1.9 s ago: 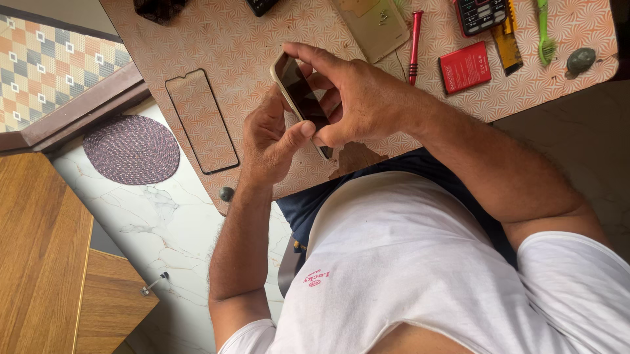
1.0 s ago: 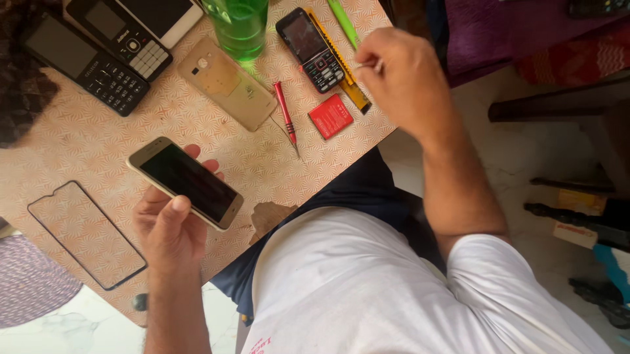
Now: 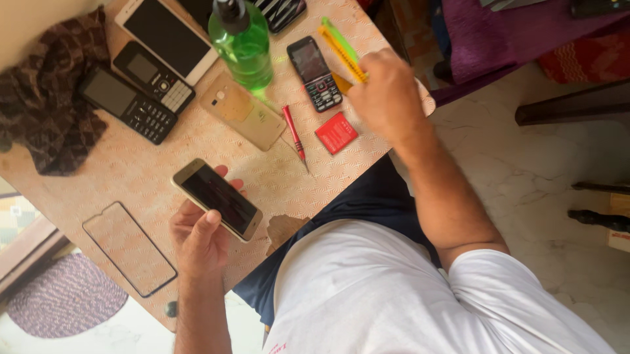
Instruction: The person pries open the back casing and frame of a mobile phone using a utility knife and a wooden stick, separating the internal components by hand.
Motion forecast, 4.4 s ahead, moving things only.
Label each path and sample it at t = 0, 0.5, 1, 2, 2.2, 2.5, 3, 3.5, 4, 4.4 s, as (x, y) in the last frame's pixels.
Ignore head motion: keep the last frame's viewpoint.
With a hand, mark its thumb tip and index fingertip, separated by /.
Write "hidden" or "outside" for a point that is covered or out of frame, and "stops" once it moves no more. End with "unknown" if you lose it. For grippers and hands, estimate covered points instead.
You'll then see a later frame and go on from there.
gold smartphone: (218, 200) (218, 200) (213, 200) (197, 208) (200, 205) (198, 202) stops
wide worn orange-yellow cutter: (341, 83) (341, 83) (353, 99) (293, 203) (295, 187) (296, 165) (273, 240) (274, 232) (277, 229) (281, 240)
slim yellow utility knife: (344, 55) (355, 91) stops
left hand: (216, 212)/(216, 182) (217, 213)/(218, 184) (214, 214)/(215, 186) (175, 225)/(195, 183) (171, 219)/(196, 178) (169, 218)/(198, 176) (168, 218)/(191, 177) (170, 218)/(195, 185) (178, 216)/(196, 185) (178, 213)/(196, 182)
right hand: (361, 81)/(363, 63) (355, 110)/(363, 93) (375, 120)/(378, 111) (301, 200)/(298, 195) (281, 188)/(284, 187) (279, 172)/(281, 170) (244, 238)/(237, 235) (247, 235)/(239, 231) (252, 230)/(242, 228) (255, 231)/(244, 230)

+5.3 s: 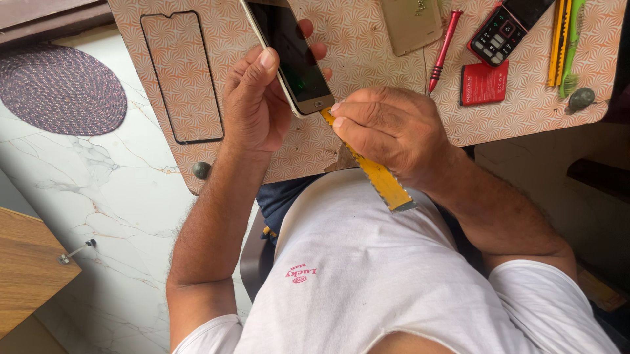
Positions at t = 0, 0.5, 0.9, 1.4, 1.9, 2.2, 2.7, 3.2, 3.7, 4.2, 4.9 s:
gold smartphone: (287, 54) (289, 53) (288, 50) (275, 59) (279, 67) (297, 81) (305, 69) (326, 65) stops
wide worn orange-yellow cutter: (369, 162) (394, 132) (368, 154) (429, 110) (458, 61) stops
left hand: (268, 56)/(297, 36) (271, 56)/(298, 32) (270, 57)/(296, 37) (250, 73)/(291, 32) (232, 69)/(294, 27) (251, 73)/(320, 42) (285, 104)/(315, 78) (304, 87)/(286, 44) (286, 86)/(285, 41) (290, 75)/(287, 38) (281, 77)/(286, 46)
right hand: (339, 135)/(338, 124) (342, 119)/(351, 111) (342, 132)/(340, 118) (392, 130)/(405, 86) (457, 89)/(498, 48) (371, 117)/(396, 63) (327, 138)/outside (334, 121)/(348, 10) (321, 118)/(347, 11) (326, 107)/(351, 13) (327, 104)/(353, 22)

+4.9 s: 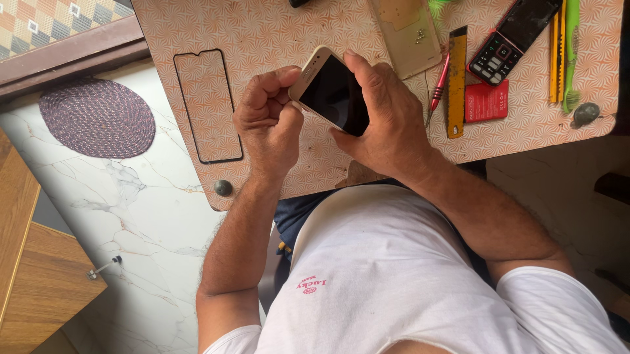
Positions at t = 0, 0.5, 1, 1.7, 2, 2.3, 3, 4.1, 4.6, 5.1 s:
gold smartphone: (331, 93) (334, 94) (332, 90) (333, 95) (333, 95) (335, 96) (336, 97) (340, 87) (335, 84) (318, 76)
left hand: (288, 104)/(292, 78) (287, 103)/(293, 77) (287, 97)/(297, 74) (286, 104)/(295, 84) (285, 104)/(293, 82) (286, 104)/(287, 68) (286, 111)/(280, 71) (302, 87)/(316, 68) (305, 99)/(319, 70) (278, 91)/(293, 76)
right hand: (331, 127)/(348, 56) (331, 129)/(349, 55) (337, 116)/(348, 49) (330, 125)/(339, 49) (330, 126)/(338, 49) (332, 126)/(338, 50) (333, 129)/(339, 54) (327, 131)/(355, 41) (323, 131)/(357, 38) (312, 129)/(355, 23)

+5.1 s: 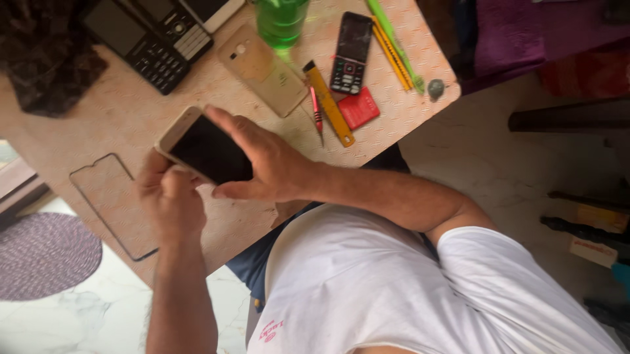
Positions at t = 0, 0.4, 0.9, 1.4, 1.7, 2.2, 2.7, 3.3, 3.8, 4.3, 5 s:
gold smartphone: (205, 148) (204, 168) (217, 159) (229, 158) (231, 159) (225, 153) (206, 140) (226, 155) (212, 154) (210, 166) (235, 149)
slim yellow utility knife: (392, 53) (392, 53) (392, 53) (384, 49) (383, 46) (325, 107) (225, 144) (229, 127) (356, 75) (384, 77) (384, 77)
left hand: (182, 171)/(188, 155) (168, 167)/(175, 165) (185, 162)/(196, 155) (196, 159)/(209, 151) (199, 160)/(211, 151) (192, 157)/(203, 150) (189, 161)/(190, 145) (194, 159)/(185, 131) (182, 165)/(177, 145) (208, 177)/(186, 175) (224, 183)/(209, 194)
right hand: (212, 195)/(205, 103) (328, 71)/(327, 57) (381, 67)/(389, 45) (381, 70)/(386, 62) (398, 62)/(395, 45) (324, 129)/(315, 124) (221, 176)/(199, 107) (253, 146)/(213, 157) (358, 85)/(362, 79) (281, 128)/(260, 111) (241, 129)/(227, 102)

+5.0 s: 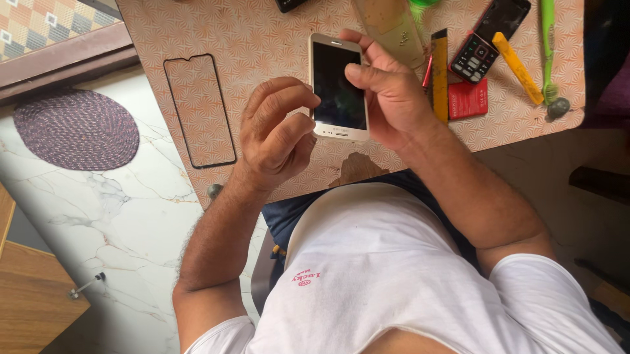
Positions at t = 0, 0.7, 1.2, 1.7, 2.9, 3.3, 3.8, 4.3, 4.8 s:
gold smartphone: (339, 88) (308, 105) (313, 89) (311, 79) (309, 68) (311, 74) (289, 74) (287, 86) (296, 91)
slim yellow utility knife: (518, 69) (518, 69) (518, 69) (518, 69) (518, 69) (518, 69) (518, 69) (501, 55) (441, 87)
left hand: (316, 119)/(306, 123) (280, 107)/(258, 85) (312, 126)/(283, 32) (309, 104)/(291, 63) (304, 102)/(309, 87) (310, 104)/(312, 95) (292, 99)/(280, 96) (290, 110)/(279, 102) (296, 111)/(290, 106)
right hand: (350, 69)/(341, 35) (360, 97)/(332, 103) (319, 122)/(314, 72) (315, 122)/(320, 54) (311, 128)/(317, 42) (320, 125)/(316, 45) (350, 119)/(358, 90) (496, 69)/(518, 43) (441, 95)/(425, 80)

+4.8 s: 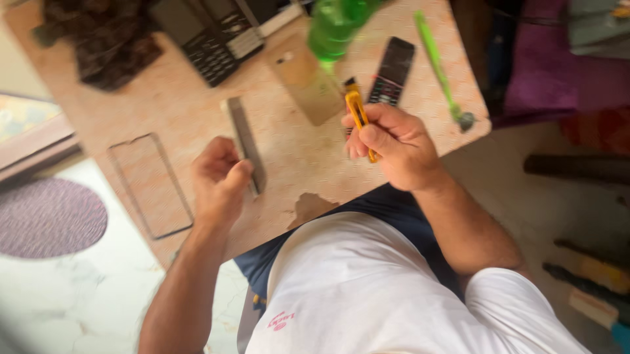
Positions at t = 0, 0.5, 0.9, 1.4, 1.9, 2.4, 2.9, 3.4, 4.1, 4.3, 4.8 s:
gold smartphone: (242, 146) (249, 146) (249, 148) (250, 150) (251, 151) (255, 158) (255, 162) (257, 167) (261, 166) stops
slim yellow utility knife: (361, 123) (314, 154) (298, 134) (287, 125) (286, 138) (282, 138) (317, 150) (311, 127) (308, 122) (308, 122) (312, 117)
left hand: (246, 163)/(239, 159) (255, 163)/(250, 160) (255, 166)/(251, 163) (255, 172)/(249, 166) (253, 170)/(247, 166) (258, 178)/(253, 173) (258, 183)/(253, 178) (253, 184)/(252, 184) (256, 188)/(257, 183) stops
right hand: (364, 129)/(347, 118) (322, 166)/(308, 162) (308, 122)/(304, 153) (302, 125)/(292, 142) (290, 142)/(275, 126) (299, 150)/(276, 149) (293, 147)/(290, 135) (289, 139)/(285, 131) (285, 133)/(284, 127) (284, 133)/(283, 127) (289, 135)/(288, 126)

